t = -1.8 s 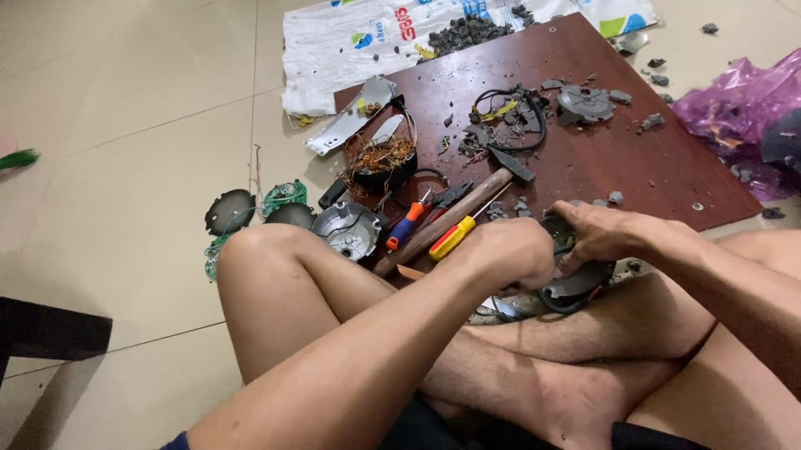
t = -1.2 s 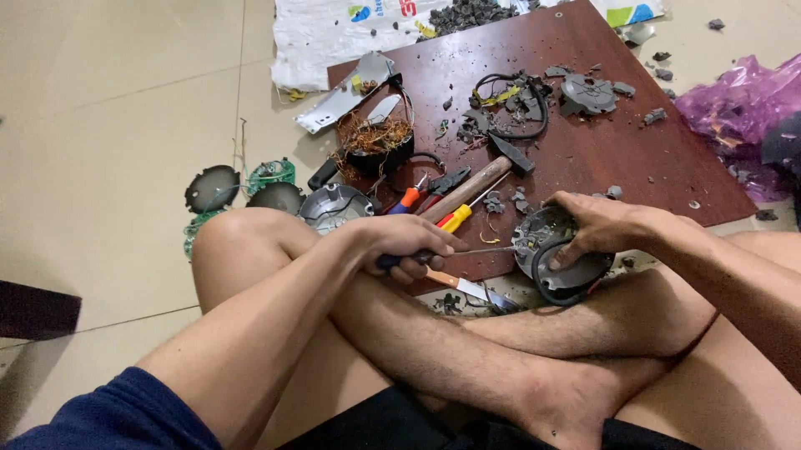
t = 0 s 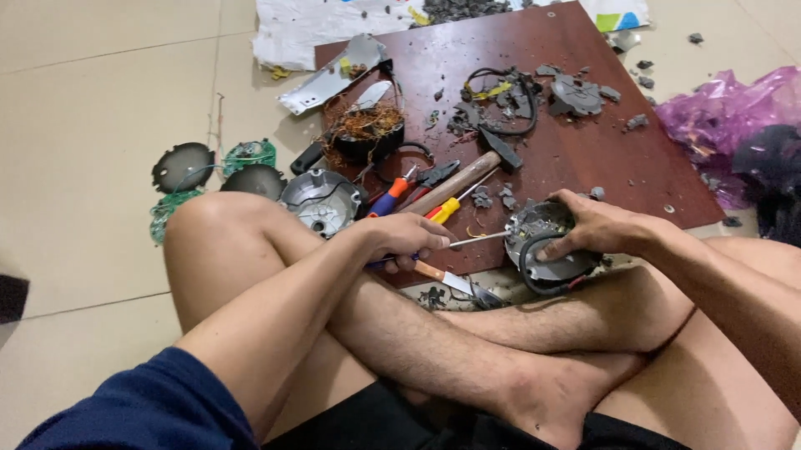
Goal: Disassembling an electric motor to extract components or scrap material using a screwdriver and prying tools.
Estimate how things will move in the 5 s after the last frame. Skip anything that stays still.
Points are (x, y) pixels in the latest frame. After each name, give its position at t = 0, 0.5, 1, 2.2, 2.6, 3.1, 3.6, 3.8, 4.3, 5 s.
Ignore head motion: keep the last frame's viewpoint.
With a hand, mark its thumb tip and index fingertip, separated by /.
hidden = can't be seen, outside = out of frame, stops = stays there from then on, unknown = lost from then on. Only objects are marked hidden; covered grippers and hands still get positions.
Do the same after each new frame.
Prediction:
blue-handled screwdriver: (441, 247) (473, 243) (487, 250) (500, 260) (485, 265) (469, 271) (473, 262) (479, 259) (476, 276) (474, 294)
round metal motor housing with black cable: (552, 246) (545, 248) (544, 248) (551, 252) (545, 238) (547, 249) (553, 245) (555, 246) (537, 261) (533, 248)
left hand: (444, 243)/(446, 236) (455, 247)/(475, 248) (461, 260)/(467, 266) (477, 286)/(487, 290) (483, 272)/(496, 279) (472, 262)/(477, 250) (469, 290)/(491, 265) (473, 282)/(477, 290) (478, 256)/(465, 261) (481, 282)/(496, 282)
right hand: (535, 264)/(543, 208) (533, 266)/(539, 207) (529, 267)/(539, 207) (545, 266)/(554, 222) (536, 248)/(555, 209) (531, 262)/(544, 205) (557, 237)/(571, 169) (541, 230)/(582, 216) (513, 251)/(528, 215) (516, 230)/(530, 203)

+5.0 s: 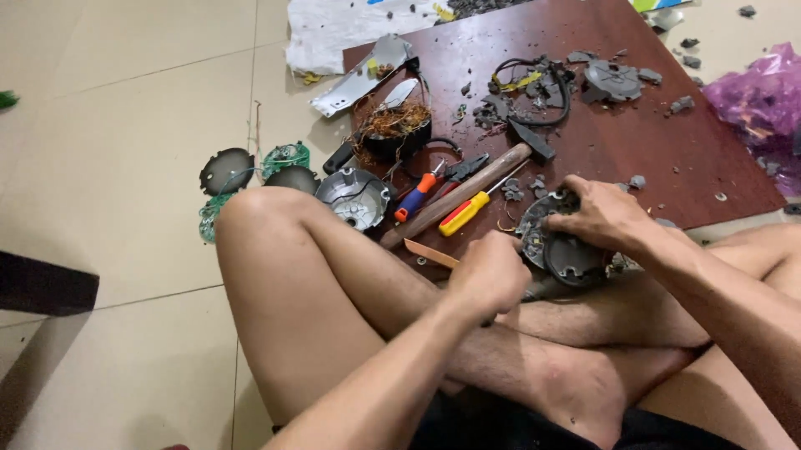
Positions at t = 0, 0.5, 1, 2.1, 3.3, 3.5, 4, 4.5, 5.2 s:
blue-handled screwdriver: (503, 285) (490, 258) hidden (495, 212) (488, 239) (495, 236) (521, 223) hidden hidden
round metal motor housing with black cable: (567, 240) (568, 240) (578, 247) (576, 241) (574, 241) (578, 243) (562, 250) (564, 253) (570, 261)
left hand: (510, 273)/(526, 274) (502, 260)/(507, 249) (520, 242)/(514, 247) (484, 205)/(499, 210) (492, 233)/(496, 225) (494, 237)/(495, 227) (500, 252)/(491, 249) (492, 230)/(488, 234) (514, 228)/(518, 242)
right hand: (548, 222)/(564, 194) (546, 224)/(562, 197) (553, 225)/(572, 199) (560, 224)/(565, 195) (564, 217)/(571, 195) (564, 217)/(571, 196) (544, 226)/(558, 203) (547, 225)/(552, 216) (549, 215)/(553, 222)

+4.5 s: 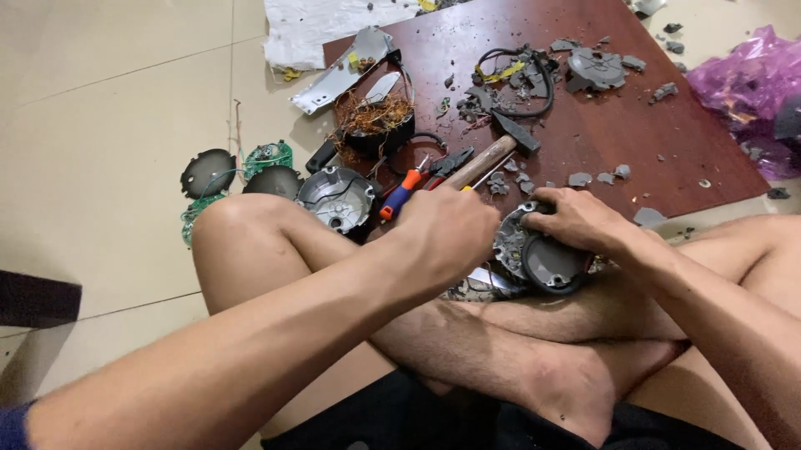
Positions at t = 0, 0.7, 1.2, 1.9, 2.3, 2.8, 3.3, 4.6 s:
blue-handled screwdriver: hidden hidden (474, 250) (482, 256) (479, 221) hidden hidden hidden
round metal motor housing with black cable: (542, 249) (548, 257) (539, 250) (543, 250) (545, 249) (554, 247) (563, 250) (554, 247)
left hand: (464, 232)/(462, 236) (487, 229)/(491, 242) (455, 285)/(469, 271) (463, 280)/(470, 273) (450, 236)/(454, 238) (482, 222)/(483, 217) (507, 216)/(506, 225) (490, 218)/(482, 215)
right hand: (524, 222)/(530, 212) (526, 211)/(531, 218) (530, 205)/(537, 210) (543, 207)/(543, 212) (547, 204)/(544, 204) (553, 205)/(548, 208) (562, 208)/(555, 211) (560, 202)/(552, 207)

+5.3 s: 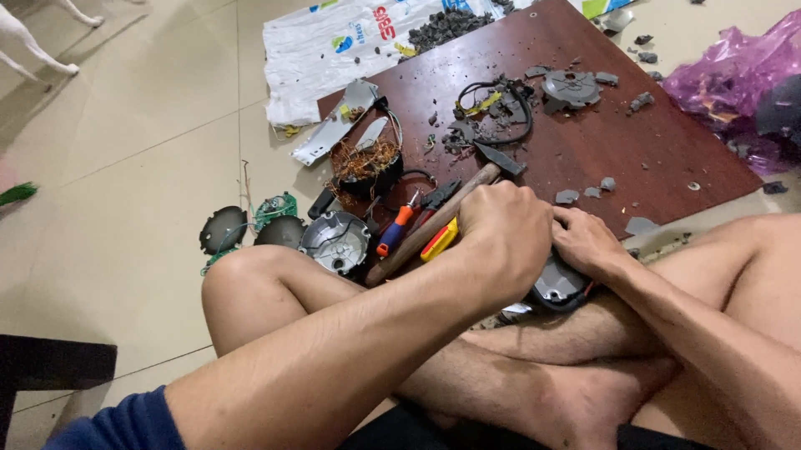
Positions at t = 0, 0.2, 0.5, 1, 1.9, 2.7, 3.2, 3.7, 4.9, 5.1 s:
blue-handled screwdriver: hidden hidden (453, 231) (471, 244) (495, 262) (508, 276) (466, 264) (464, 267) hidden hidden
round metal motor housing with black cable: (557, 273) (544, 266) (538, 266) (533, 265) (537, 268) (527, 270) (526, 264) (519, 265) (533, 264) (535, 263)
left hand: (518, 229)/(514, 234) (488, 215)/(481, 207) (431, 236)/(438, 234) (452, 252)/(461, 254) (477, 267)/(477, 258) (516, 316)/(506, 297) (464, 280)/(474, 274) (450, 283)/(452, 285) (461, 240)/(456, 248) (496, 219)/(490, 240)
right hand: (547, 221)/(542, 229) (545, 223)/(541, 229) (541, 221)/(537, 226) (537, 221)/(532, 226) (538, 222)/(534, 228) (543, 218)/(546, 219) (515, 241)/(528, 223) (537, 205)/(548, 202) (539, 238)/(534, 226) (541, 235)/(536, 222)

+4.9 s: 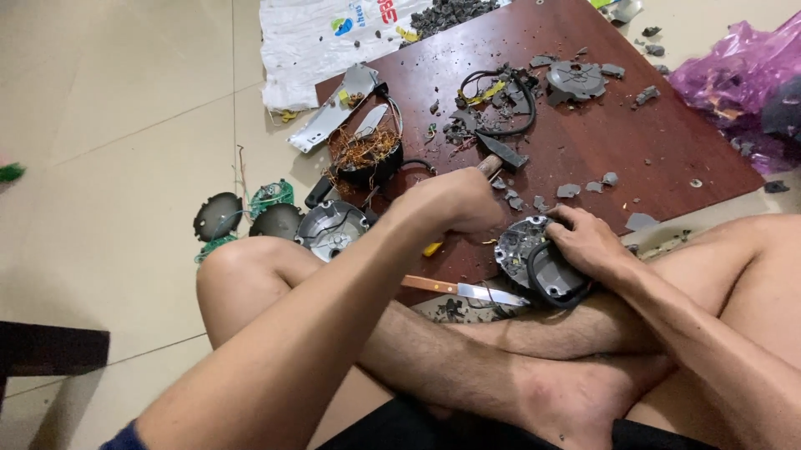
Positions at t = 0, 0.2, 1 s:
round metal motor housing with black cable: (544, 260) (546, 260) (535, 273)
left hand: (472, 235)/(465, 242) (507, 214)/(501, 235) (520, 314)/(501, 295)

